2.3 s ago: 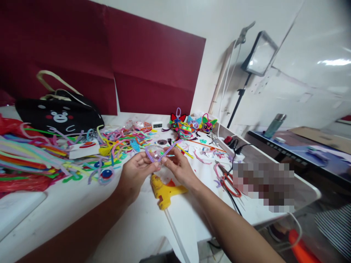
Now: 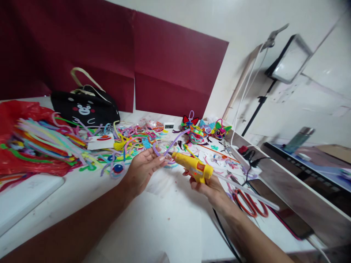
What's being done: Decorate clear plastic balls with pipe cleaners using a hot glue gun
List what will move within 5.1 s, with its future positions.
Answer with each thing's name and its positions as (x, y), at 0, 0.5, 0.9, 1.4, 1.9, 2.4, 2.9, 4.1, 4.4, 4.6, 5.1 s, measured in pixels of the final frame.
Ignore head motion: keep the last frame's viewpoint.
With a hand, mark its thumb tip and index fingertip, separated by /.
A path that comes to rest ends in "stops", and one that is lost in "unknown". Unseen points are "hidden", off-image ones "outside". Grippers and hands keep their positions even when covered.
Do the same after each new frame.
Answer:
yellow hot glue gun: (194, 167) (194, 168) (194, 168) (195, 169) (194, 170) (193, 171) (193, 171) (192, 173) stops
left hand: (167, 156)/(163, 149) (168, 157)/(166, 150) (169, 159)/(166, 152) (169, 160)/(166, 154) stops
right hand: (193, 184)/(188, 178) (193, 185)/(187, 180) (194, 185)/(189, 180) (195, 185)/(191, 186) (196, 184)/(195, 187) (196, 184)/(194, 184) (195, 184)/(194, 186) (197, 182)/(197, 188) (197, 183)/(197, 187) (198, 183)/(197, 186) (196, 182)/(195, 183)

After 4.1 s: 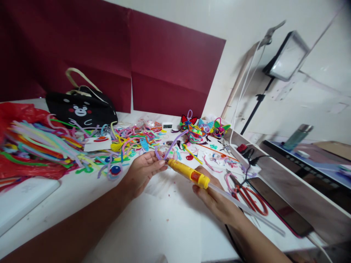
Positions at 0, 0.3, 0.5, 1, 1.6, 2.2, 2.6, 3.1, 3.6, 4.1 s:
clear plastic ball with purple pipe cleaner: (163, 153) (163, 153) (163, 153) (163, 153) (158, 151) (151, 144) (164, 153) (167, 155) stops
yellow hot glue gun: (190, 173) (190, 173) (190, 173) (190, 175) (190, 176) (171, 194) stops
left hand: (167, 160)/(164, 155) (167, 161)/(164, 156) (167, 161)/(164, 156) (167, 161)/(164, 156) (162, 158)/(159, 154) (159, 153)/(154, 147) (170, 165)/(163, 156) (171, 167)/(166, 158) stops
right hand: (196, 183)/(196, 188) (196, 183)/(196, 187) (196, 183)/(196, 187) (194, 182)/(193, 184) (193, 183)/(191, 177) (182, 202)/(176, 188) (172, 156)/(177, 157) (170, 159)/(177, 163) (171, 159)/(175, 163) (173, 159)/(172, 162)

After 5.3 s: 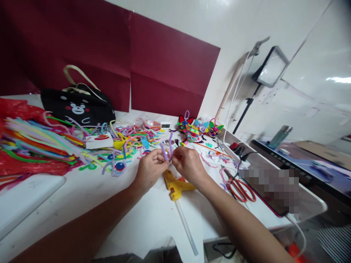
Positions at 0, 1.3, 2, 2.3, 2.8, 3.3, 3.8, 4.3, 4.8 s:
left hand: (171, 163)/(168, 156) (173, 161)/(169, 160) (172, 156)/(167, 154) (173, 160)/(168, 161) (174, 157)/(166, 160) (173, 157)/(167, 158) (165, 152)/(162, 153) stops
right hand: (175, 158)/(172, 158) (176, 159)/(175, 160) (174, 160)/(173, 159) (176, 161)/(174, 159) (172, 166)/(172, 163) (172, 167)/(171, 163) (171, 163)/(171, 159) (161, 165)/(171, 144) (165, 163)/(170, 144)

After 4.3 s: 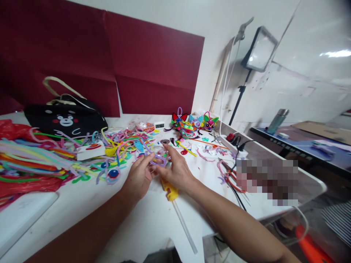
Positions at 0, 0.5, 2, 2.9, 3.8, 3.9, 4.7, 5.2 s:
right hand: (153, 168)/(161, 145) (158, 165)/(161, 146) (161, 154)/(169, 150) (163, 152)/(173, 149) (163, 154)/(173, 149) (163, 154)/(173, 149) (167, 152)/(177, 147) (170, 151)/(178, 145)

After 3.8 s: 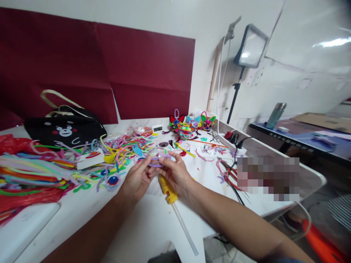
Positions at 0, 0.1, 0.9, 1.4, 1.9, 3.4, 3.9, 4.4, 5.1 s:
left hand: (154, 156)/(151, 160) (154, 157)/(152, 161) (151, 157)/(151, 156) (151, 159)/(153, 158) (153, 160)/(156, 160) (156, 160)/(152, 160) (159, 163)/(153, 161) (157, 163)/(153, 161) (156, 163)/(154, 162)
right hand: (160, 158)/(171, 152) (160, 158)/(170, 152) (164, 156)/(174, 150) stops

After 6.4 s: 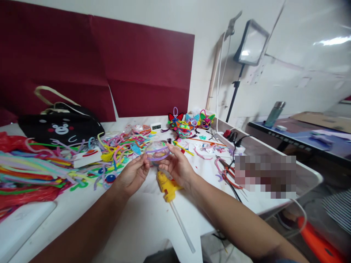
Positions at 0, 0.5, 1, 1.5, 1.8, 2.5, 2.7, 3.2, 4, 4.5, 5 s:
clear plastic ball with purple pipe cleaner: (157, 152) (157, 152) (156, 153) (154, 154) (154, 154) (156, 158) (156, 158) (156, 159) (155, 156) (149, 151) (148, 148)
left hand: (146, 159)/(144, 155) (145, 159)/(144, 155) (143, 155)/(143, 154) (143, 157)/(142, 153) (143, 156)/(142, 153) (153, 159)/(148, 158) (153, 159)/(149, 157) (150, 158)/(149, 155) (148, 156)/(146, 153) (142, 155)/(140, 153) (141, 154)/(139, 151)
right hand: (168, 145)/(166, 146) (167, 146)/(169, 147) (172, 144)/(174, 145) (158, 160)/(158, 149) (159, 159)/(157, 151) (159, 162)/(150, 158) (159, 162)/(149, 158) (159, 161)/(152, 157) (160, 156)/(156, 153) (187, 193)/(175, 185) (176, 193)/(172, 184)

